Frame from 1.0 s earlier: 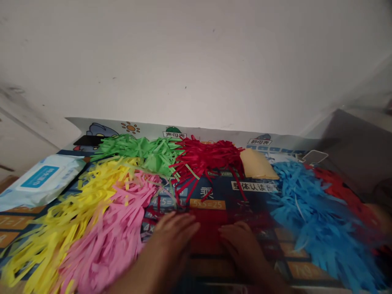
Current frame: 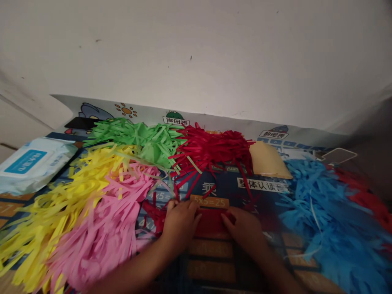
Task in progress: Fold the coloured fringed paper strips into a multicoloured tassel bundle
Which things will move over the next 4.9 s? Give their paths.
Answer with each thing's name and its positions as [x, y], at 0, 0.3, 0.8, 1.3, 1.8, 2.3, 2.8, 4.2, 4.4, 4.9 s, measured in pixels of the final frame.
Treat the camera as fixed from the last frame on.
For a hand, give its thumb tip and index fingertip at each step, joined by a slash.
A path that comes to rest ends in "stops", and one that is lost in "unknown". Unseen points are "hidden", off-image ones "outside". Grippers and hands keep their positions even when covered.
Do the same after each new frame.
red fringed paper strip: [211, 222] [213, 223] [211, 222] [209, 215] [212, 214] [210, 214] [209, 210] [210, 210] [210, 211] [213, 205]
left hand: [198, 212]/[198, 212] [205, 231]/[202, 227] [196, 227]/[204, 222] [197, 213]/[194, 220] [195, 212]/[198, 212] [203, 217]/[203, 217] [195, 212]/[195, 213] [196, 213]/[199, 216] [200, 210]/[197, 214] [206, 211]/[210, 213]
right hand: [229, 212]/[231, 215] [231, 236]/[221, 231] [228, 233]/[220, 221] [222, 208]/[227, 215] [224, 209]/[227, 211] [217, 212]/[218, 212] [223, 210]/[226, 209] [222, 210]/[223, 211] [224, 208]/[226, 209] [220, 209]/[221, 212]

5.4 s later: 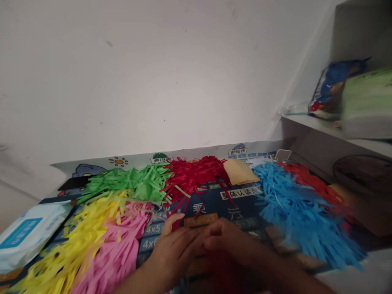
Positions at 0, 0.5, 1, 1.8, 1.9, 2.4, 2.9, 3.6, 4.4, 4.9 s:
red fringed paper strip: [217, 261] [201, 263] [180, 258] [197, 270] [198, 272] [194, 259] [193, 257] [205, 260] [206, 261] [198, 267]
thin white string: [279, 203] [279, 203] [279, 203] [279, 203] [279, 203] [279, 203] [279, 203] [279, 203] [279, 203] [290, 196]
left hand: [196, 244]/[208, 238] [197, 246]/[204, 246] [176, 227]/[181, 236] [194, 249]/[199, 250] [195, 252]/[200, 253] [203, 257]/[204, 251] [198, 247]/[201, 248] [204, 246]/[208, 250] [212, 245]/[209, 253] unknown
right hand: [204, 245]/[205, 250] [196, 244]/[201, 243] [211, 190]/[208, 188] [202, 246]/[203, 247] [203, 249]/[203, 250] [202, 253]/[204, 254] [206, 246]/[206, 249] [209, 246]/[209, 249] [212, 252]/[211, 257] [285, 192]/[285, 195]

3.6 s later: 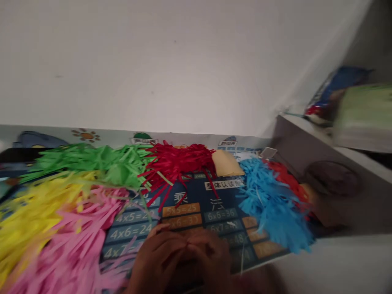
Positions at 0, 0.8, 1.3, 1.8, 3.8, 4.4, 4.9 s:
red fringed paper strip: [183, 260] [183, 259] [175, 267] [165, 275] outside hidden hidden
pink fringed paper strip: hidden hidden hidden hidden [89, 244] [89, 244] [104, 213]
thin white string: [258, 194] [258, 194] [269, 194] [220, 214] hidden hidden hidden
left hand: [183, 245]/[187, 249] [193, 243]/[188, 251] unknown
right hand: [189, 243]/[188, 247] [191, 249]/[189, 255] [266, 189]/[265, 192] [220, 218]/[214, 215] unknown

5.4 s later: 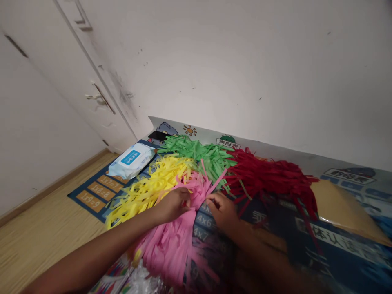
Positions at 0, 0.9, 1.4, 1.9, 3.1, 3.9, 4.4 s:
pink fringed paper strip: [196, 194] [190, 198] [233, 199] [268, 244] [255, 246] [257, 247] [264, 248]
left hand: [191, 208]/[187, 210] [186, 202]/[182, 188] [258, 205]/[260, 199] [268, 261]/[274, 260] unknown
right hand: [210, 199]/[206, 201] [180, 234]/[180, 215] [226, 210]/[214, 201] outside [287, 269]/[278, 267] [284, 249]/[287, 257] [288, 273]/[276, 259]

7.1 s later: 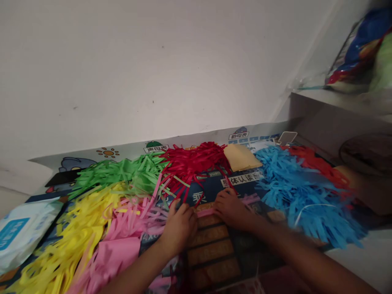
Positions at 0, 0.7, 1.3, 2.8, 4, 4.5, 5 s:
pink fringed paper strip: [205, 212] [204, 213] [204, 212] [221, 238] hidden [177, 264] [192, 259]
left hand: [197, 219]/[197, 220] [190, 212]/[189, 218] [195, 218]/[196, 219] [193, 237]/[206, 233] unknown
right hand: [212, 212]/[214, 211] [217, 206]/[220, 209] [214, 210]/[215, 212] [207, 232]/[206, 240] [246, 173]/[248, 172] [244, 178]/[241, 179] [199, 232]/[203, 228]

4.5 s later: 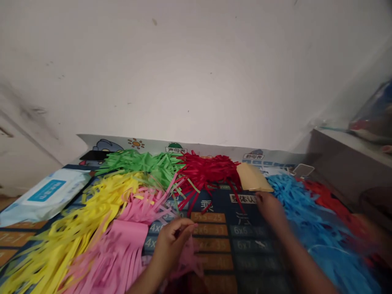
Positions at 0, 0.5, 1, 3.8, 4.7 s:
pink fringed paper strip: [187, 255] [199, 256] [200, 259] [227, 265] [204, 284]
thin white string: [318, 247] [318, 247] [318, 247] [245, 235] [235, 249]
left hand: [195, 222]/[196, 228] [202, 233]/[207, 236] [207, 237]/[209, 239] [235, 260]/[229, 265] [224, 286]/[215, 287]
right hand: [256, 198]/[252, 197] [209, 234]/[212, 232] [211, 237]/[212, 237] [244, 238]/[241, 248] [248, 218]/[240, 220]

